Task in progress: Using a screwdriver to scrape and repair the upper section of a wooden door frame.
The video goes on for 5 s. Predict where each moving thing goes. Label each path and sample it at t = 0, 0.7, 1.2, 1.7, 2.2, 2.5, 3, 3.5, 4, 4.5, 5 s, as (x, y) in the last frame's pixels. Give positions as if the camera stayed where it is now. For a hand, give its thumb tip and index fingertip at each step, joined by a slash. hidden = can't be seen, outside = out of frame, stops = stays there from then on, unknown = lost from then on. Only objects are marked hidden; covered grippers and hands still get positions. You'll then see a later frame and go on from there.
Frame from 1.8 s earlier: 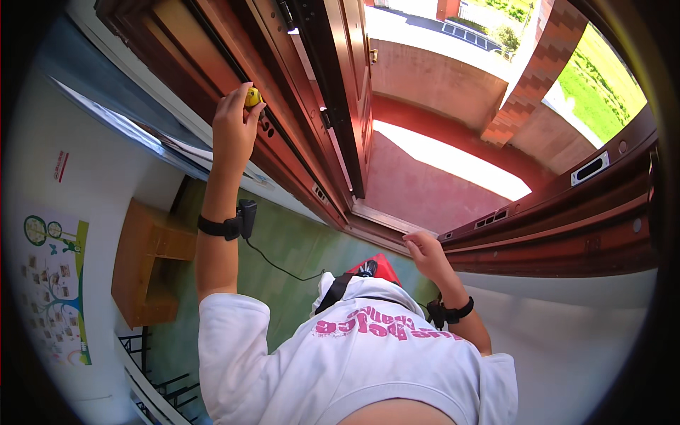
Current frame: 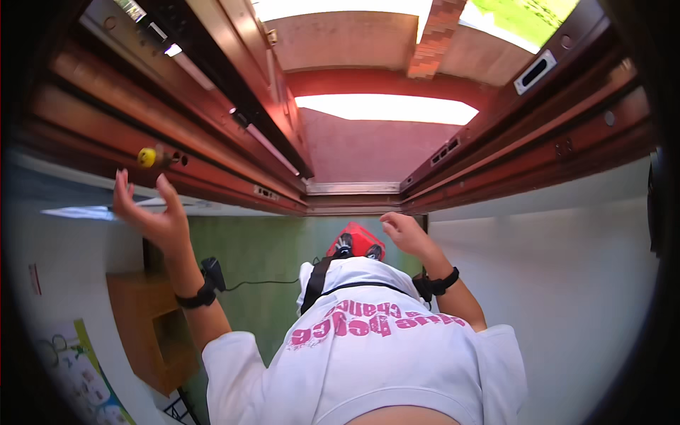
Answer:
left hand: (157, 174)/(121, 168) (335, 262)/(327, 267) (345, 247)/(342, 251) (330, 233)/(314, 238) (288, 194)/(290, 198) (237, 185)/(242, 185) (231, 189)/(234, 189) (244, 193)/(246, 191) (263, 192)/(265, 192) (272, 184)/(274, 183) (268, 121)/(274, 107)
right hand: (386, 223)/(383, 218) (393, 243)/(392, 240) (398, 239)/(396, 235) (421, 209)/(421, 207) (510, 220)/(511, 214) unknown

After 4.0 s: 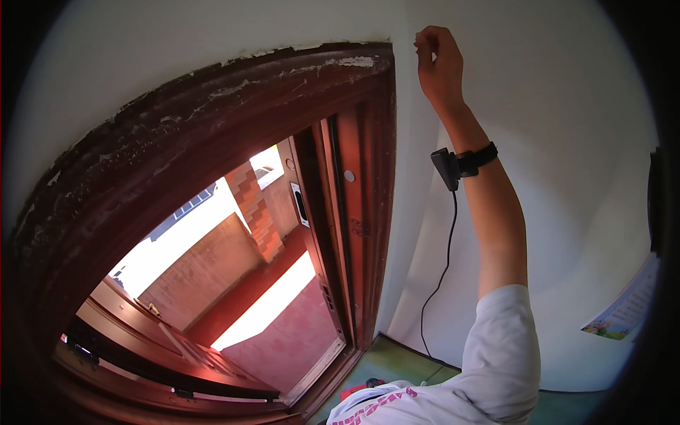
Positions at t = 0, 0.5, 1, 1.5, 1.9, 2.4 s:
left hand: outside (247, 420)/(249, 419) (193, 390)/(190, 379) unknown
right hand: (414, 40)/(415, 33) (383, 70)/(383, 63) (390, 62)/(393, 56) (420, 46)/(422, 46) (396, 55)/(399, 53) (384, 61)/(385, 52)

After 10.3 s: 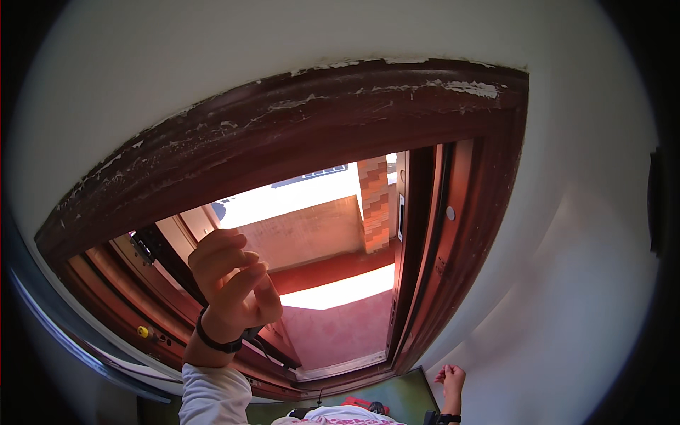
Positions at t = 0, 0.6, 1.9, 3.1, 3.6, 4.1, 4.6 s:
left hand: (258, 271)/(265, 262) (220, 308)/(217, 295) (61, 222)/(48, 223) (56, 236)/(55, 236) stops
right hand: (448, 363)/(443, 365) (436, 346)/(436, 348) (399, 336)/(399, 340) (395, 351)/(394, 353) (386, 360)/(385, 360) (382, 365)/(381, 366) (387, 367)/(385, 368)

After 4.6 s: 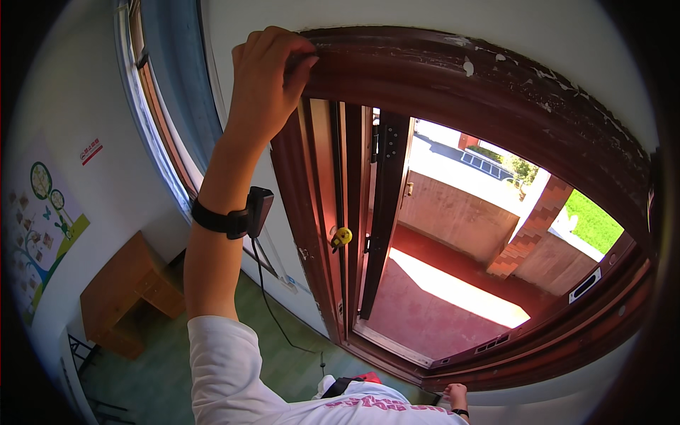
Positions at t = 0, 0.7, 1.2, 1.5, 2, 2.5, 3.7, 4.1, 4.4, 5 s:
left hand: (309, 55)/(308, 49) (283, 53)/(280, 49) (187, 120)/(189, 118) (211, 254)/(214, 251) (243, 306)/(256, 316) (236, 315)/(226, 309) (195, 351)/(193, 345) (233, 323)/(233, 318) (252, 302)/(250, 289) (306, 56)/(298, 41)
right hand: (450, 382)/(447, 383) (451, 385)/(447, 385) (450, 386)/(447, 386) (450, 383)/(447, 384) (448, 365)/(443, 366) (446, 364)/(442, 366) (451, 374)/(445, 373) (453, 377)/(448, 378) (459, 369)/(454, 369) (444, 367)/(439, 366)

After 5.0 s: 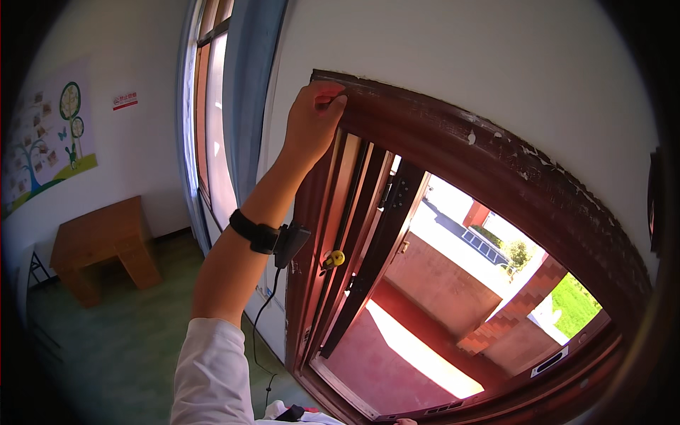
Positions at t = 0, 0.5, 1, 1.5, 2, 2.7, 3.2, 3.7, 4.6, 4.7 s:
left hand: (352, 97)/(349, 82) (340, 84)/(339, 82) (343, 82)/(336, 79) (344, 85)/(338, 82) (311, 86)/(306, 85) (259, 104)/(269, 107) (267, 118)/(264, 116) (347, 90)/(345, 84) stops
right hand: (392, 416)/(388, 415) (390, 404)/(389, 404) (388, 407)/(388, 407) (385, 410)/(385, 410) (383, 413)/(384, 414) (384, 421)/(384, 422) outside outside outside outside

